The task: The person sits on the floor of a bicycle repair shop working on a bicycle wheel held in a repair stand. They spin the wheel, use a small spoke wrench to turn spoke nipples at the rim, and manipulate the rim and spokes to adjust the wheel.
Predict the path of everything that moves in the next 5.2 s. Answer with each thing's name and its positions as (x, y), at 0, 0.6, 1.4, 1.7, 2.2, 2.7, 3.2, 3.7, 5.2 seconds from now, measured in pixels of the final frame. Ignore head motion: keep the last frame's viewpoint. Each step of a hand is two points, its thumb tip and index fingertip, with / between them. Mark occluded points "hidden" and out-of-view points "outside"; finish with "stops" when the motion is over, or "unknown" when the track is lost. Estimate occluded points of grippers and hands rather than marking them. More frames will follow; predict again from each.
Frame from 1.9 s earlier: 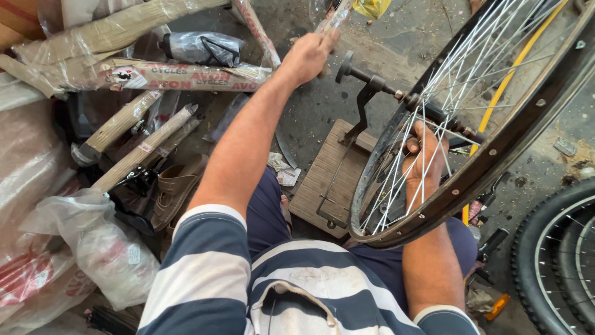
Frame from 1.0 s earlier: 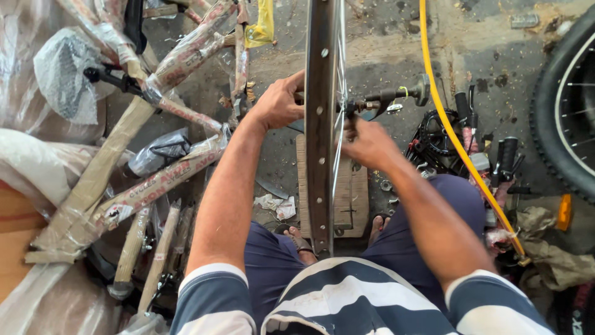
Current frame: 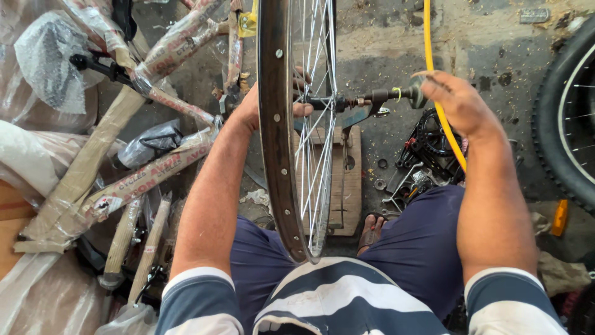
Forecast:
truing stand clamp screw with round knob: (417, 92) (420, 91) (423, 92) (423, 92) (424, 93) (426, 92) stops
right hand: (426, 92)/(419, 72) (435, 92)/(428, 73) (432, 94)/(429, 74) (434, 97)/(437, 75) (435, 95)/(432, 76) (432, 97)/(432, 74) (436, 92)/(425, 74) (435, 90)/(426, 70) (433, 107)/(434, 73)

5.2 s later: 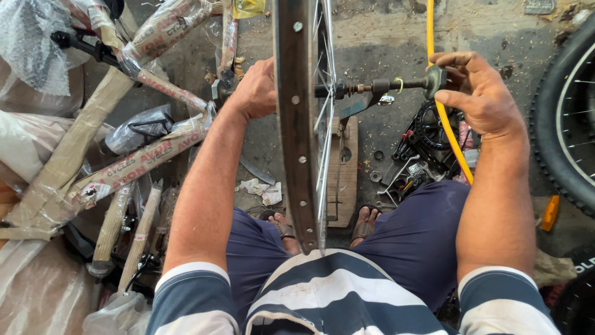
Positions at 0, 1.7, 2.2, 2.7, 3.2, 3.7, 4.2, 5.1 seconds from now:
spoked bicycle wheel without tire: (305, 92) (328, 102) stops
truing stand clamp screw with round knob: (432, 82) (445, 74) (442, 77) (440, 79) (437, 82) (428, 79) (430, 83) (423, 81)
right hand: (434, 98)/(438, 62) (431, 61)/(437, 60) unknown

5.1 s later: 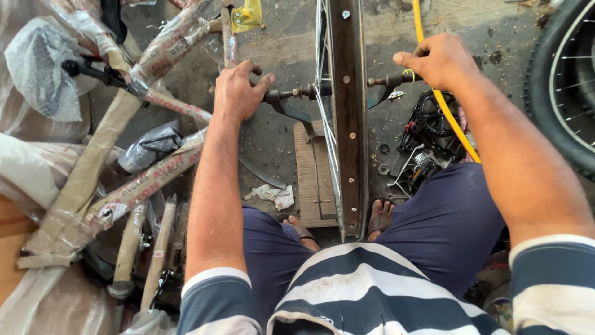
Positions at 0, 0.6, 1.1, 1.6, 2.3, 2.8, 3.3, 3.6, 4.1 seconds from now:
truing stand clamp screw with round knob: (421, 71) (425, 70) (424, 69) (425, 72) (433, 71) (426, 74) (433, 79) (430, 77) (431, 73)
right hand: (397, 71)/(419, 77) (404, 56)/(422, 57) (401, 61)/(420, 63) (411, 51)/(429, 62) (411, 57)/(428, 56) (402, 69)/(424, 71) (402, 67)/(427, 55) (416, 53)/(432, 50) (403, 60)/(423, 62)

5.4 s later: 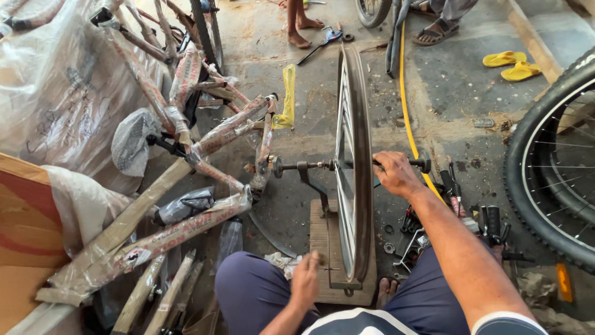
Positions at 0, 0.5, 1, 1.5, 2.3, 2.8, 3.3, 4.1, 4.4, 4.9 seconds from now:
spoked bicycle wheel without tire: (354, 165) (352, 165) (353, 166) (358, 182) (363, 172) (365, 197) (380, 220) (362, 225) stops
left hand: (314, 252)/(326, 258) (351, 301)/(335, 267) (353, 295)/(340, 272) (349, 290)/(343, 270) (356, 286)/(352, 273) (353, 281)/(350, 275) (336, 232)/(328, 231) (332, 243)/(329, 247) (326, 246)/(322, 243) (329, 244)/(324, 245)

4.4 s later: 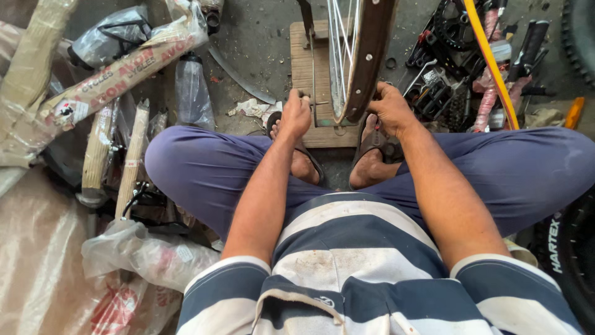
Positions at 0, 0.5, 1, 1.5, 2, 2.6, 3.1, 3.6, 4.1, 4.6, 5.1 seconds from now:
spoked bicycle wheel without tire: (360, 51) (360, 51) (367, 50) (322, 13) stops
truing stand wire gauge arm: (325, 119) (327, 121) (326, 119) (326, 101) (354, 106) (351, 112) (354, 106) (352, 111) (355, 108) (351, 113) (350, 115)
left hand: (309, 87)/(305, 84) (313, 84)/(308, 86) (338, 80)/(331, 90) (334, 82)/(328, 85) (328, 84)/(326, 88) (328, 95)/(323, 100) (327, 94)/(322, 93) (317, 88)/(321, 90) (310, 73)/(298, 60) (327, 87)/(319, 85) (325, 90)/(319, 89)
right hand: (350, 94)/(348, 85) (352, 89)/(348, 93) (337, 85)/(334, 92) (357, 59)/(354, 74) (358, 41)/(367, 22) (364, 29)/(358, 49) (356, 32)/(361, 37) (359, 30)/(362, 47) (357, 60)/(355, 77) (367, 58)/(369, 39) (371, 55)/(365, 56)

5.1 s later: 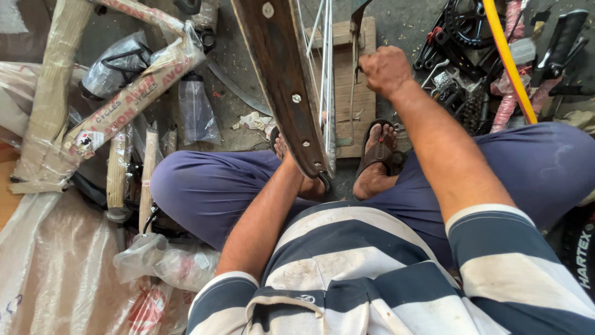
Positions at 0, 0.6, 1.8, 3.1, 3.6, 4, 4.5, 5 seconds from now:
spoked bicycle wheel without tire: (290, 73) (290, 73) (296, 80) (279, 64) (266, 52) (266, 52) (424, 48) (426, 45)
left hand: (322, 107)/(317, 104) (319, 104)/(316, 102) (303, 166)/(303, 154) (321, 90)/(319, 69) (311, 95)/(314, 81) (291, 69)/(302, 64) (327, 71)/(329, 55) (349, 86)/(343, 57)
right hand: (371, 65)/(365, 65) (350, 56)/(363, 61) (355, 107)/(356, 113) (418, 55)/(411, 69) (387, 83)/(388, 77) (391, 75)/(393, 67) (373, 107)/(368, 93) (377, 103)/(372, 92)

